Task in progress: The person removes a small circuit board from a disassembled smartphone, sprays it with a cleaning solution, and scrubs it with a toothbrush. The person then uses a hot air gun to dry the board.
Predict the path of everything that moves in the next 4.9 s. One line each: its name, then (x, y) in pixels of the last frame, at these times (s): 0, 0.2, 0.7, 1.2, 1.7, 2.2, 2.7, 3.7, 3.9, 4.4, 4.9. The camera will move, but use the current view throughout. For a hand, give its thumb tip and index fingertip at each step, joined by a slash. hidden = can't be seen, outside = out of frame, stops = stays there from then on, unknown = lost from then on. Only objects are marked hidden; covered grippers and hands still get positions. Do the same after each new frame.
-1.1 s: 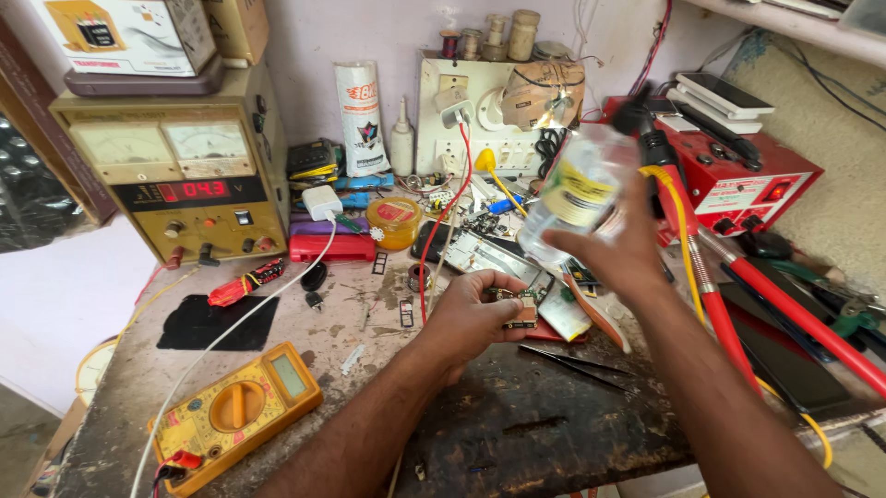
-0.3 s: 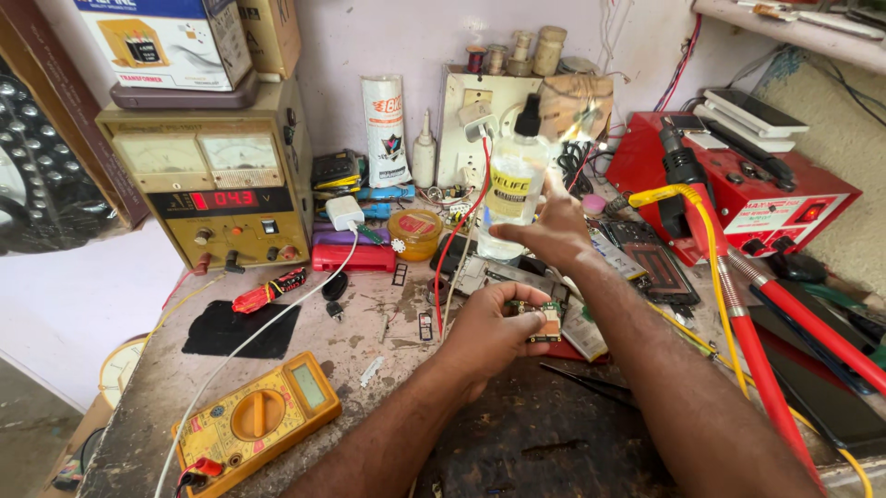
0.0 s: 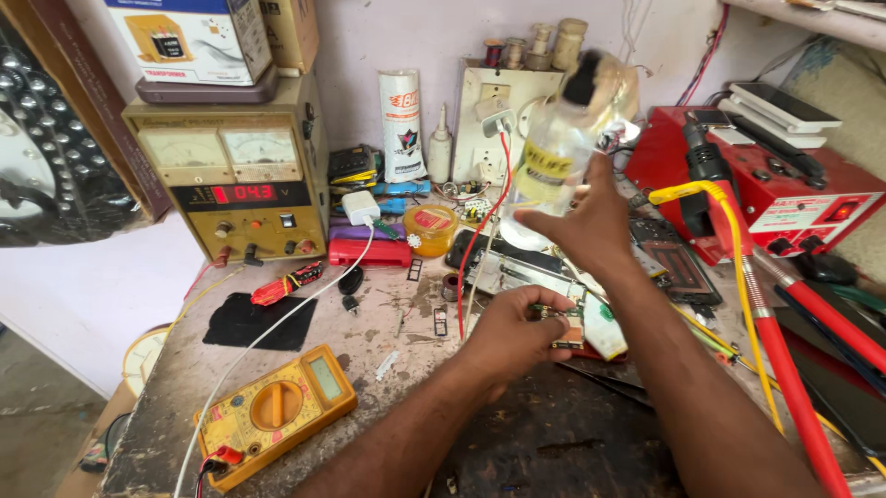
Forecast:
clear spray bottle with yellow label: (550, 160) (518, 173) (417, 242) stops
small circuit board with copper shield: (562, 326) (562, 339) (565, 337) (568, 335) (571, 334) (570, 334) (585, 386) (584, 385) (579, 391) (567, 408) (567, 408)
red and black hot air gun: (714, 187) (714, 187) (714, 187) (714, 187) (714, 187) (724, 199) (794, 142) (799, 382) (788, 378) (755, 387) (775, 354)
left hand: (564, 324)/(568, 311) (569, 330)/(570, 319) (565, 343)/(564, 334) (570, 348)/(566, 329) (569, 327)/(576, 314) (570, 326)/(574, 315) (584, 380)/(589, 370) (573, 386)/(568, 366) (573, 390)/(569, 375) (552, 300)/(598, 325) (500, 289)/(607, 311)
right hand: (519, 218)/(577, 162) (487, 247)/(523, 164) (403, 297)/(439, 206) (414, 282)/(450, 208) (572, 229)/(579, 190) (779, 246)/(717, 252) (849, 188)/(818, 188) outside/(814, 355) (851, 388)/(843, 339) (761, 385)/(848, 345) (806, 380)/outside

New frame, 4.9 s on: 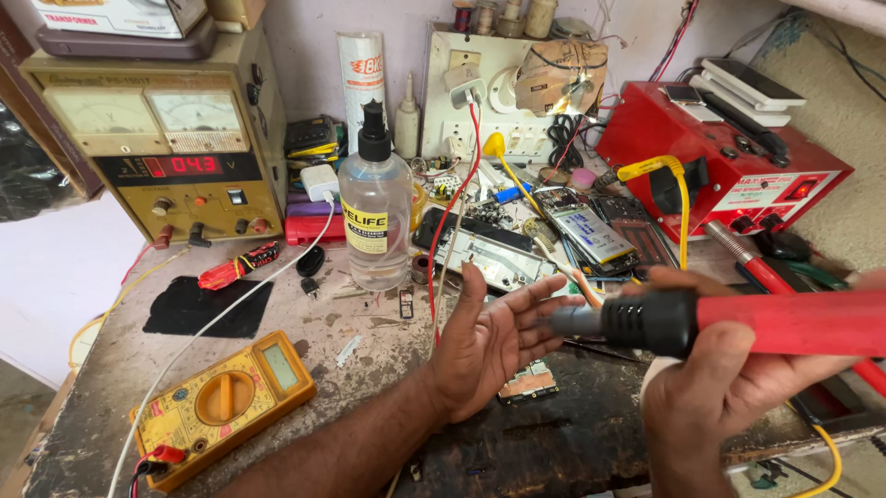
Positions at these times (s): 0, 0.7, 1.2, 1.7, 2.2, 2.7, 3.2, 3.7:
red and black hot air gun: (727, 324) (713, 374) (733, 354) (734, 330) (730, 339) (696, 293) (635, 246) (632, 255)
left hand: (458, 264)/(568, 284) (446, 258)/(576, 279) (504, 268)/(568, 293) (455, 257)/(555, 285) (491, 266)/(558, 291) (513, 418)/(506, 354) (504, 419)/(496, 360) (495, 417)/(498, 357)
right hand: (755, 349)/(871, 322) (727, 386)/(785, 334) (752, 395)/(829, 332) (767, 364)/(862, 321) (751, 358)/(833, 324) (697, 309)/(743, 255) (630, 258)/(667, 196) (621, 270)/(676, 213)

